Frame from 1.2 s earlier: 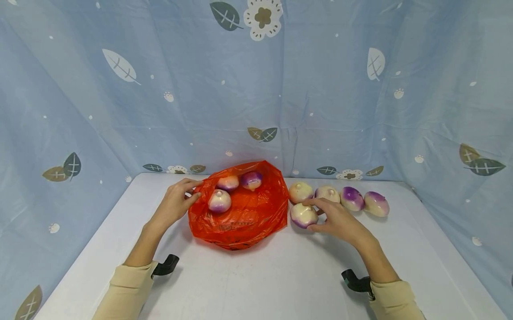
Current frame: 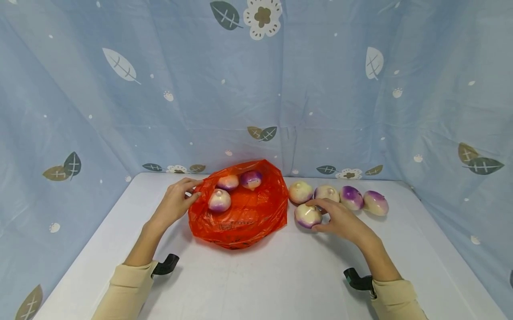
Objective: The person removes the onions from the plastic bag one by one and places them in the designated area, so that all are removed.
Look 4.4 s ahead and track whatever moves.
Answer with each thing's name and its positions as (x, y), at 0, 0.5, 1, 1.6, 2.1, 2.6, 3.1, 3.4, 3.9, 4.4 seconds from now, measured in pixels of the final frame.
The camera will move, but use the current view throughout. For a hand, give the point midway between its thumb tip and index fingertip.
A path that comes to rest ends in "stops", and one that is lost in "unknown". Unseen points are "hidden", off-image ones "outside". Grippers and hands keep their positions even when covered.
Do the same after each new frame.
right hand: (310, 219) (310, 218) (309, 216) (313, 214) (312, 212) (303, 213) (290, 217) (280, 218) (258, 216) (239, 220)

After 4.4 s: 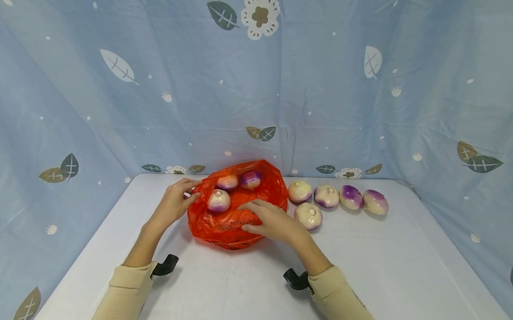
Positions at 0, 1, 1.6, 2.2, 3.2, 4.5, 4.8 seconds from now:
white and purple onion: (219, 201) (219, 201) (218, 200) (218, 202) (219, 207) hidden (239, 206)
right hand: (238, 221) (218, 213) (212, 208) (215, 207) (215, 210) unknown

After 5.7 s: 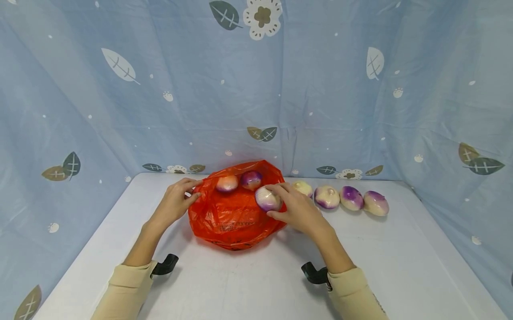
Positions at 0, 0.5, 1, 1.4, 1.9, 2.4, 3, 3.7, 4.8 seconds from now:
white and purple onion: (268, 198) (286, 193) (301, 190) (314, 192) (327, 194) (333, 198) (335, 205) (335, 213) (337, 218)
right hand: (265, 202) (283, 197) (300, 194) (313, 194) (326, 197) (333, 201) (334, 209) (336, 217) (336, 223)

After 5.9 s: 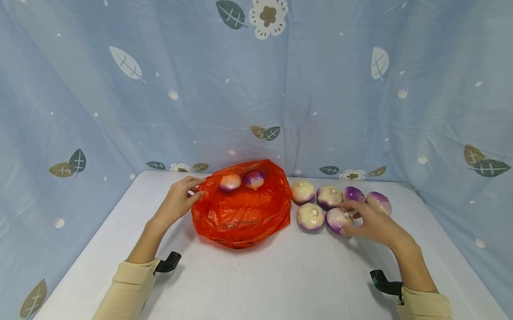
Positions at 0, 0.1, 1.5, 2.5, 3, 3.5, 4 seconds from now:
right hand: (340, 221) (341, 221) (339, 213) (316, 205) (293, 202) (274, 205) (261, 204)

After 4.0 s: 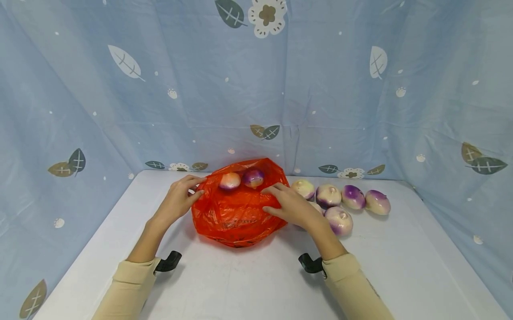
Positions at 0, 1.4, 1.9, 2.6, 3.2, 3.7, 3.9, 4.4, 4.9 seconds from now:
mostly purple onion: (253, 179) (253, 179) (253, 179) (252, 180) (252, 183) (253, 193) (254, 194) (254, 198) (254, 201)
right hand: (261, 203) (249, 184) (251, 187) (250, 187) (248, 187) (245, 196) (245, 197) (246, 201) (246, 203)

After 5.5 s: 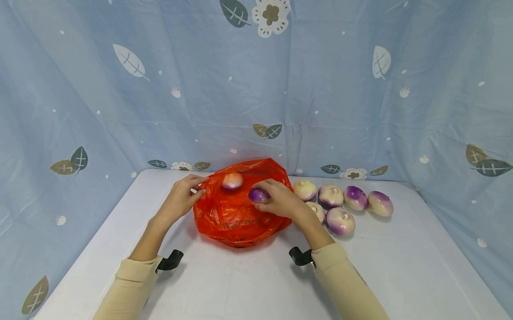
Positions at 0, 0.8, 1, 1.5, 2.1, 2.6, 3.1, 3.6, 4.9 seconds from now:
mostly purple onion: (259, 196) (270, 194) (276, 194) (293, 193) (311, 197) (325, 198) (347, 201) (365, 208) (370, 219)
right hand: (252, 198) (264, 196) (268, 196) (286, 195) (304, 199) (320, 201) (342, 204) (361, 210) (364, 220)

